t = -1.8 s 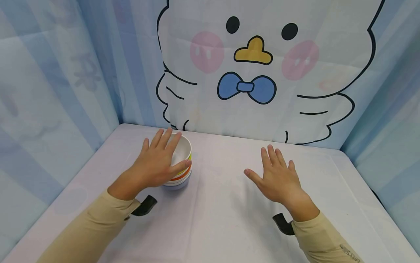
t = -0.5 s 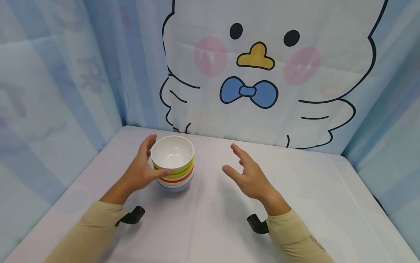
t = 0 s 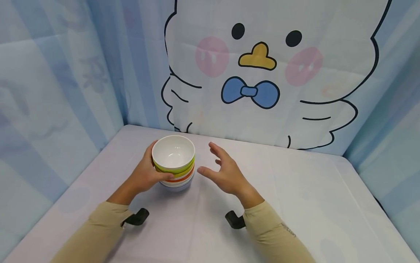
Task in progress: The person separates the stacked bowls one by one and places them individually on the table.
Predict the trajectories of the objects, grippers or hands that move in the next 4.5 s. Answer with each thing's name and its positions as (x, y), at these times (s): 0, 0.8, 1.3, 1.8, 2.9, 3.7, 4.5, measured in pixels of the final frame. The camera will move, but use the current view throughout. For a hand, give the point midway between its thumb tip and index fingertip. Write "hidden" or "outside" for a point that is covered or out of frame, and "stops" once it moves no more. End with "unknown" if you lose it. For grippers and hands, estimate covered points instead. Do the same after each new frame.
white bowl: (173, 152) (173, 152) (171, 151) (171, 151) (217, 144) (238, 165) (230, 161)
right hand: (205, 155) (185, 149) (179, 150) (178, 149) (223, 145) (243, 165) (235, 161)

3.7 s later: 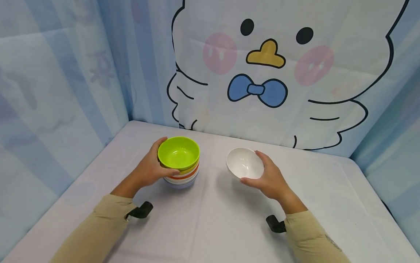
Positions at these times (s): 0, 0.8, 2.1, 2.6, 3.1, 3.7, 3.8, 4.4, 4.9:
white bowl: (245, 164) (236, 160) (225, 148) stops
right hand: (249, 165) (240, 160) (231, 149) (230, 148) (230, 147) (230, 147) (231, 147) (231, 144) (215, 146)

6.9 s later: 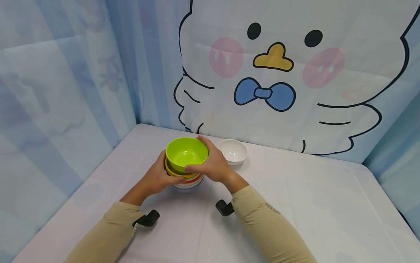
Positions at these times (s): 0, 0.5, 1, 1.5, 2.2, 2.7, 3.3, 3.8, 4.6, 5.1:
lime green bowl: (187, 154) (198, 143) (220, 140) (242, 142) (258, 147) (266, 149) (268, 155) (266, 158) stops
right hand: (193, 150) (204, 142) (227, 140) (247, 141) (263, 146) (272, 149) (273, 153) (272, 157) (270, 158) (269, 159)

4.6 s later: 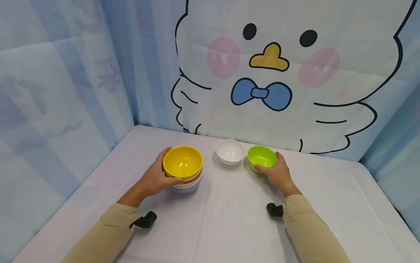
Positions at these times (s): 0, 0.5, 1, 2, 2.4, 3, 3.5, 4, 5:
right hand: (268, 158) (267, 158) (266, 157) (238, 149) (208, 155) (190, 160) stops

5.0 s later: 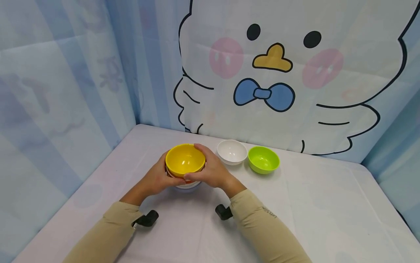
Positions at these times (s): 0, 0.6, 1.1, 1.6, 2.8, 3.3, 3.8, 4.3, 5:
yellow bowl: (185, 159) (186, 161) (200, 149) (222, 150) (230, 171) (232, 173) (230, 172) stops
right hand: (191, 159) (191, 159) (207, 149) (227, 150) (234, 171) (235, 172) (234, 172) (235, 172) (236, 166)

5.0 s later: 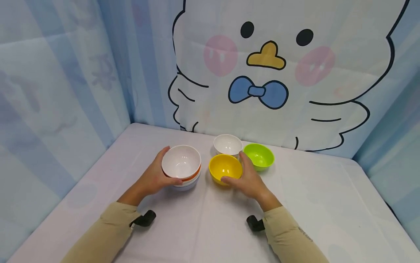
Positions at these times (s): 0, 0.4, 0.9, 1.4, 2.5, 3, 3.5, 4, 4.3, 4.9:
white bowl: (181, 161) (181, 161) (181, 161) (180, 162) (180, 162) (182, 158) (198, 153) (223, 156) (236, 160) (254, 165)
right hand: (231, 163) (212, 157) (189, 160) (188, 161) (187, 161) (188, 157) (203, 154) (228, 157) (241, 161) (258, 165)

